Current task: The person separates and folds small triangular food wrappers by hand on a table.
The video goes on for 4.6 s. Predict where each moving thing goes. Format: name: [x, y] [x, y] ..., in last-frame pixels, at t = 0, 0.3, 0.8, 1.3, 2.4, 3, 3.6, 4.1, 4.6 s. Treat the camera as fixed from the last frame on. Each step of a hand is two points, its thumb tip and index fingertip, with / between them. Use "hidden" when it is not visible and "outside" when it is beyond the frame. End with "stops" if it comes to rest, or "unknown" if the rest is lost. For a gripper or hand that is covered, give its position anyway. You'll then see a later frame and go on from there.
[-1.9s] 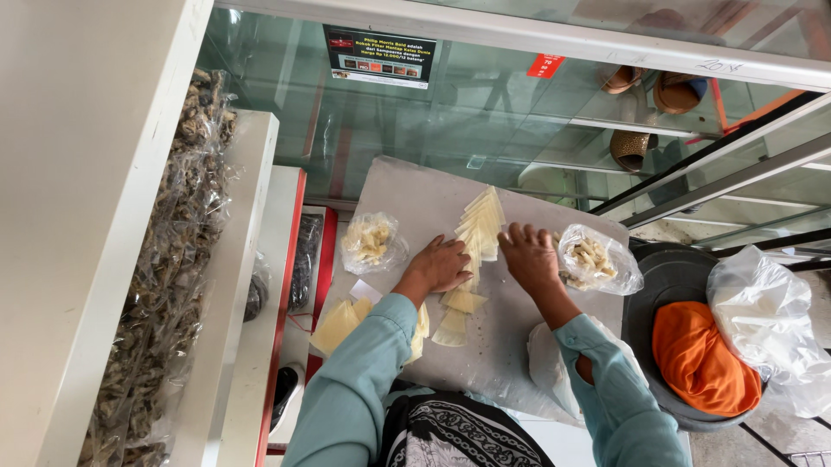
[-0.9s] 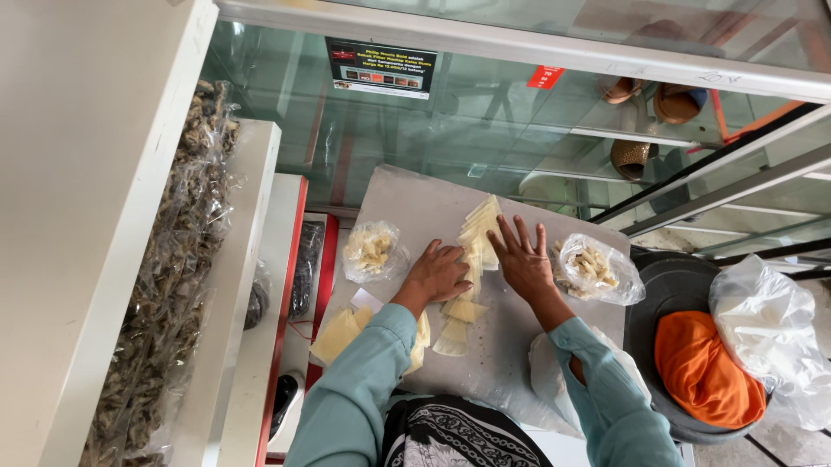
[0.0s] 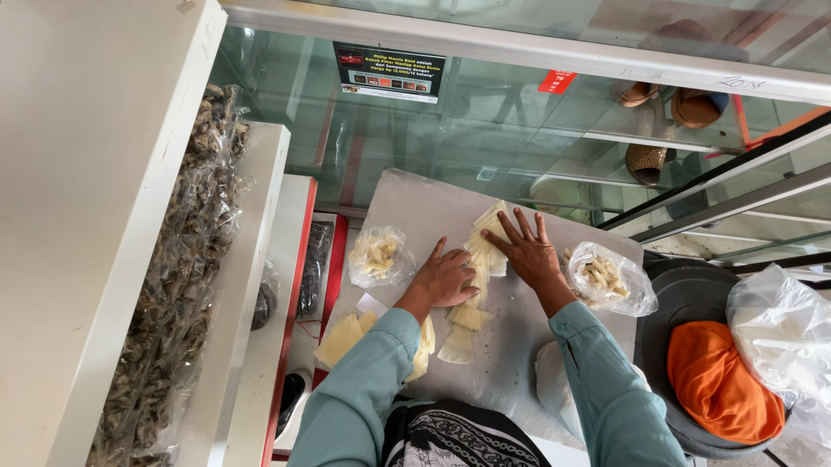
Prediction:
left hand: [476, 292]/[468, 280] [480, 274]/[475, 259] [485, 263]/[477, 257] [477, 255]/[483, 240] [490, 249]/[484, 240] [493, 248]/[485, 238] [491, 246]/[482, 240] [485, 224]/[483, 219] [353, 265]/[354, 269]
right hand: [519, 248]/[483, 231] [521, 250]/[484, 232] [520, 256]/[487, 234] [514, 252]/[489, 231] [523, 229]/[503, 203] [526, 225]/[498, 209] [544, 206]/[532, 178] [526, 228]/[528, 202] [430, 258]/[402, 260]

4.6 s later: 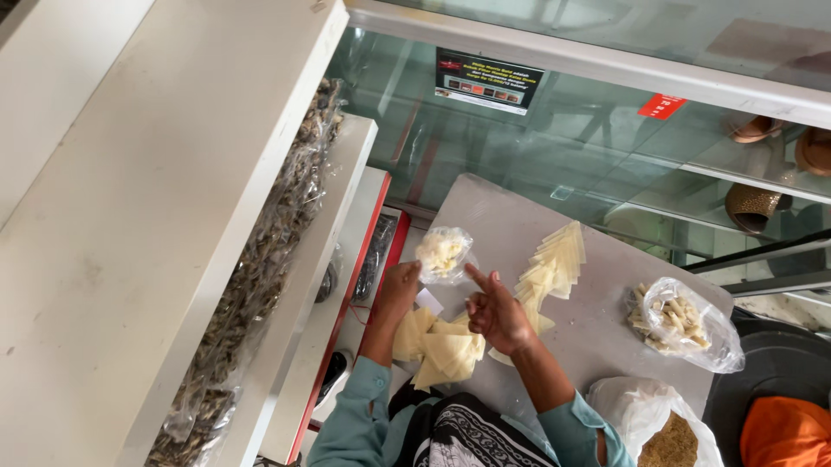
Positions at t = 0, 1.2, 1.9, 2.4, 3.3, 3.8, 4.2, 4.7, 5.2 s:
left hand: [416, 263]/[414, 267] [444, 263]/[452, 270] [440, 254]/[448, 259] [439, 255]/[443, 258] [419, 281]/[414, 273] [505, 327]/[502, 315] [511, 316]/[505, 304] [514, 324]/[505, 310] [507, 323]/[505, 307]
right hand: [497, 272]/[466, 268] [425, 283]/[449, 261] [450, 272]/[429, 286] [468, 274]/[442, 270] [546, 347]/[567, 316] [535, 345]/[558, 319] [540, 322]/[558, 298] [554, 312]/[574, 296] [522, 367]/[532, 341]

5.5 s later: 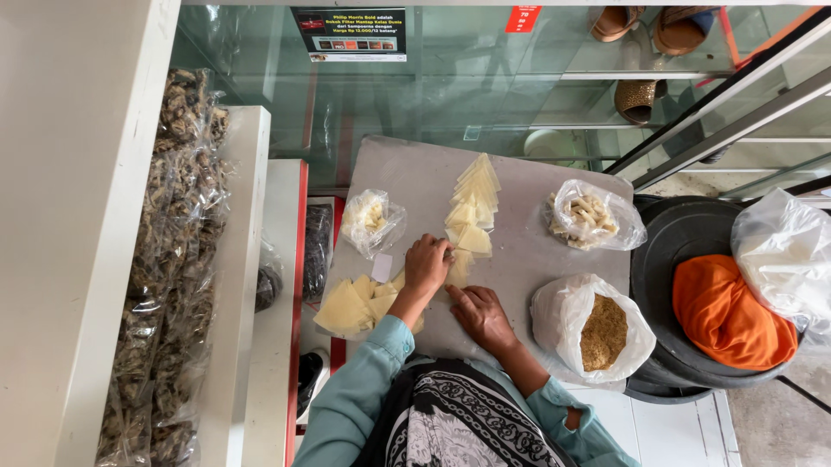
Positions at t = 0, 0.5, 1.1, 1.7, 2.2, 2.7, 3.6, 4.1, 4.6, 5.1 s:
single thin triangular wrapper: [458, 271] [461, 267] [494, 253] [501, 244] [513, 241] [464, 297] stops
pinch of brown filling: hidden hidden hidden hidden hidden hidden hidden hidden [507, 312] [457, 303]
left hand: [453, 258]/[450, 247] [453, 245]/[446, 242] [465, 256]/[460, 235] [468, 258]/[462, 248] [456, 247]/[453, 230] [441, 252]/[437, 235] [453, 328]/[451, 307] [455, 327]/[452, 309] [456, 328]/[454, 311] [446, 328]/[445, 311]
right hand: [456, 310]/[449, 285] [477, 279]/[483, 263] [510, 256]/[520, 240] [520, 242]/[528, 226] [525, 249]/[522, 239] [463, 334]/[451, 313] [582, 310]/[595, 296] [588, 315]/[589, 313] [511, 315]/[503, 314] [469, 318]/[458, 303]

